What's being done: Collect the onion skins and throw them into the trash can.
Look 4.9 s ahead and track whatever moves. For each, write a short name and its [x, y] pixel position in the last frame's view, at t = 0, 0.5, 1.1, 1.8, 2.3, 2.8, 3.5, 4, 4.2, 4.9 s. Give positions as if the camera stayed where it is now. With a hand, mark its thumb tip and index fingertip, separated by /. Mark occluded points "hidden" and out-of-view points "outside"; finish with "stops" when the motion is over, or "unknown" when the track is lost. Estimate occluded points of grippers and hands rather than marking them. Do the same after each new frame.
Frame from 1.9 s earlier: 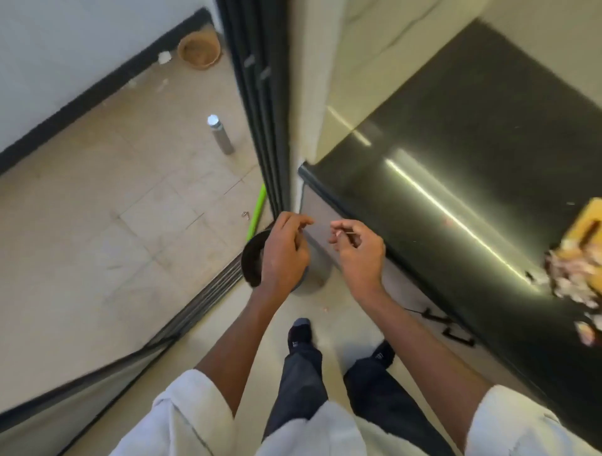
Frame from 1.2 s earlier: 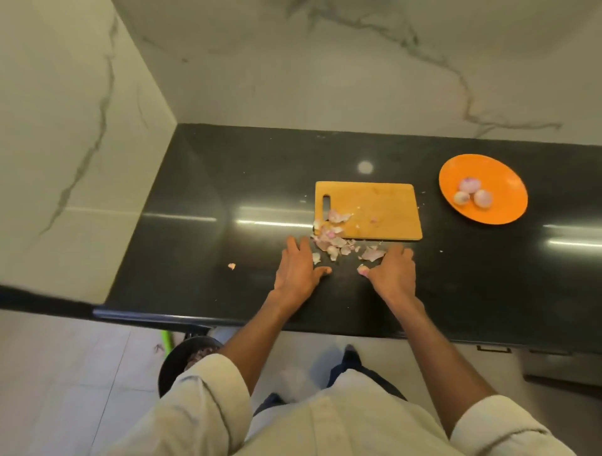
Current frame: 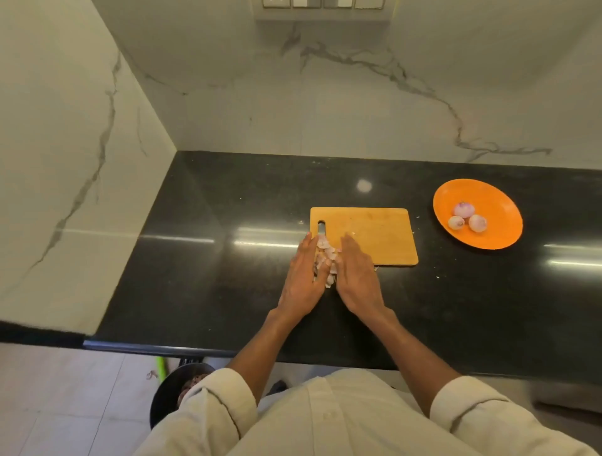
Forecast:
pile of onion skins: [326, 258] [338, 269] [333, 270] [335, 274] [325, 268] [321, 272] [321, 270] [332, 274] [328, 274] [319, 274]
left hand: [327, 257]/[315, 234] [326, 236]/[319, 223] [335, 248]/[331, 235] [327, 265]/[323, 247] [317, 246]/[314, 232] [318, 245]/[312, 229] [318, 274]/[312, 249] [322, 303]/[311, 260] [324, 296]/[314, 261] [314, 282]/[316, 277]
right hand: [344, 258]/[353, 237] [367, 240]/[370, 219] [341, 259]/[332, 243] [356, 258]/[373, 243] [337, 255]/[337, 234] [326, 245]/[327, 231] [334, 265]/[329, 249] [347, 291]/[357, 269] [332, 286]/[335, 266] [324, 274]/[318, 264]

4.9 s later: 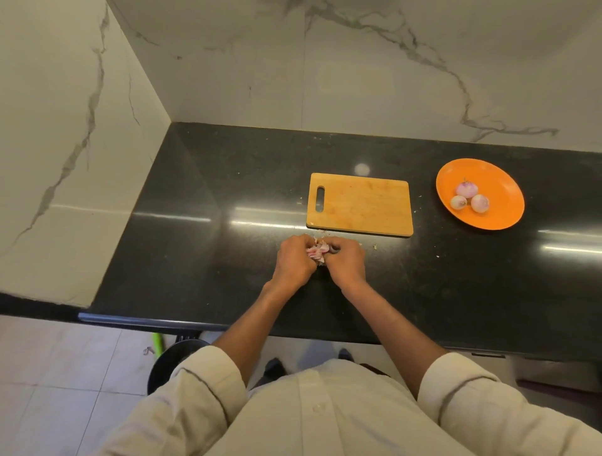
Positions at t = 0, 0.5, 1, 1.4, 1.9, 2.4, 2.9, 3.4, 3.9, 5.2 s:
pile of onion skins: [319, 251] [331, 241] [291, 261] [173, 342] [135, 387] [150, 388] [148, 397] [144, 411] hidden hidden
wooden cutting board: [360, 204] [360, 204] [360, 204] [360, 204] [360, 204] [360, 204] [360, 204] [360, 204] [357, 205] [356, 190]
left hand: [314, 259]/[315, 255] [329, 253]/[325, 243] [293, 271]/[286, 264] [190, 346]/[182, 344] [137, 396]/[135, 392] [153, 398]/[146, 388] [103, 362]/[105, 360] [251, 263]/[256, 262] [345, 243]/[337, 232] [306, 204]/[289, 191]
right hand: [324, 252]/[318, 241] [336, 239]/[328, 231] [296, 257]/[285, 253] [190, 334]/[173, 333] [141, 386]/[131, 381] [158, 382]/[157, 372] [135, 350]/[125, 349] [283, 260]/[270, 255] [416, 247]/[413, 235] [394, 226]/[420, 222]

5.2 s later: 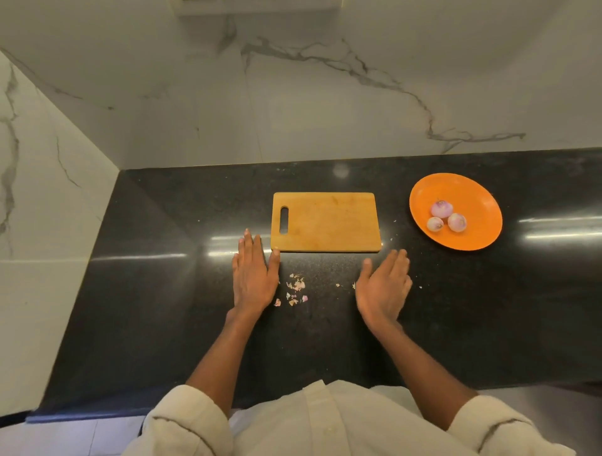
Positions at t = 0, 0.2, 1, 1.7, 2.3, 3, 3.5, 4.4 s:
small onion skin scraps: [295, 290] [298, 290] [276, 303] [289, 304] [289, 304] [289, 304] [289, 304] [277, 307]
left hand: [273, 250]/[254, 235] [286, 282]/[274, 257] [266, 271]/[258, 247] [284, 255]/[271, 236] [332, 260]/[309, 231] [379, 286]/[370, 254] [330, 289]/[326, 263] [268, 282]/[268, 264]
right hand: [370, 262]/[397, 252] [323, 293]/[340, 269] [280, 289]/[281, 262] [351, 265]/[366, 244] [385, 247]/[388, 222] [426, 274]/[439, 253] [382, 287]/[400, 264] [285, 293]/[278, 266]

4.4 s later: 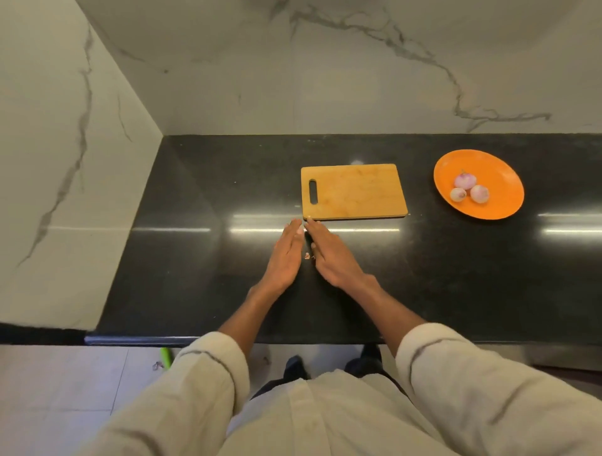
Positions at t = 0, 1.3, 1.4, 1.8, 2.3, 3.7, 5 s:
small onion skin scraps: [309, 256] [317, 269] [318, 269] [314, 266] [314, 272] [142, 421] hidden
left hand: [302, 231]/[301, 219] [311, 281]/[310, 265] [313, 278]/[311, 268] [306, 269]/[309, 263] [303, 272]/[307, 279] [137, 433]/[142, 418] [186, 350]/[177, 328]
right hand: [315, 245]/[309, 222] [341, 277]/[338, 261] [333, 278]/[328, 262] [339, 272]/[336, 252] [324, 274]/[319, 277] [152, 412]/[144, 413] [221, 332]/[216, 324]

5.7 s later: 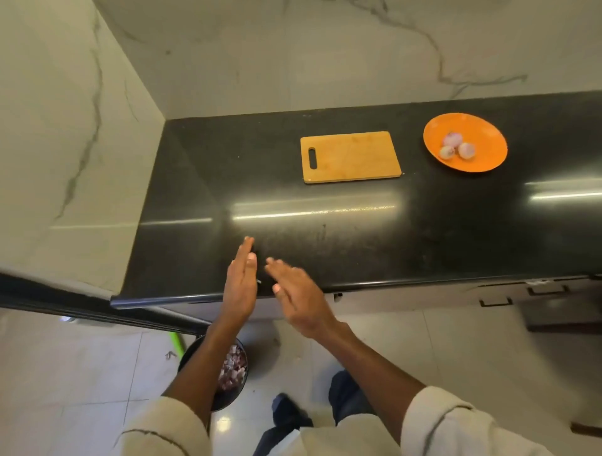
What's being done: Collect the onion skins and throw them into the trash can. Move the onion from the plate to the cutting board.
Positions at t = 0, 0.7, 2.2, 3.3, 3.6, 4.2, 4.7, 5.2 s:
wooden cutting board: [350, 157] [350, 157] [356, 154] [365, 178] stops
pale pink peeled onion: [467, 150] [467, 150] [467, 150] [467, 150] [467, 150] [471, 147] [376, 161] [350, 174]
left hand: [253, 258]/[251, 242] [214, 281]/[216, 268] [354, 184]/[340, 170] [410, 194]/[400, 174] [446, 177]/[430, 155] [443, 170]/[428, 154] [333, 185]/[318, 168] [333, 190]/[316, 171]
right hand: [282, 281]/[278, 258] [247, 335]/[238, 299] [372, 179]/[377, 162] [444, 180]/[445, 168] [473, 159]/[481, 143] [472, 148]/[474, 139] [370, 165]/[378, 152] [345, 177]/[354, 163]

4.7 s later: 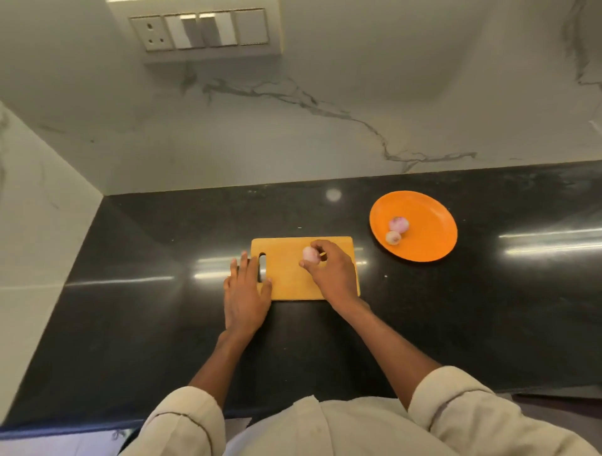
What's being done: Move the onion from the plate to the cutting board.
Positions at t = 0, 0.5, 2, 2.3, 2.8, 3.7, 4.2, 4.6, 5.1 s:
pale pink peeled onion: [310, 255] [285, 267] stops
purple peeled onion: [399, 225] [399, 225] [398, 224] [404, 217] [314, 260] [304, 255] stops
left hand: [267, 278]/[253, 257] [265, 285]/[250, 261] [370, 268]/[352, 237] [363, 265]/[354, 237] [266, 292]/[251, 267] [266, 296]/[249, 270] [286, 293]/[279, 264] [379, 285]/[371, 255] [357, 291]/[353, 268]
right hand: [301, 263]/[312, 246] [278, 273]/[289, 255] [402, 231]/[396, 214] [401, 220]/[410, 204] [310, 265]/[313, 247] [298, 267]/[309, 244] [337, 270]/[334, 253] [401, 246]/[402, 231] [388, 242]/[389, 227]

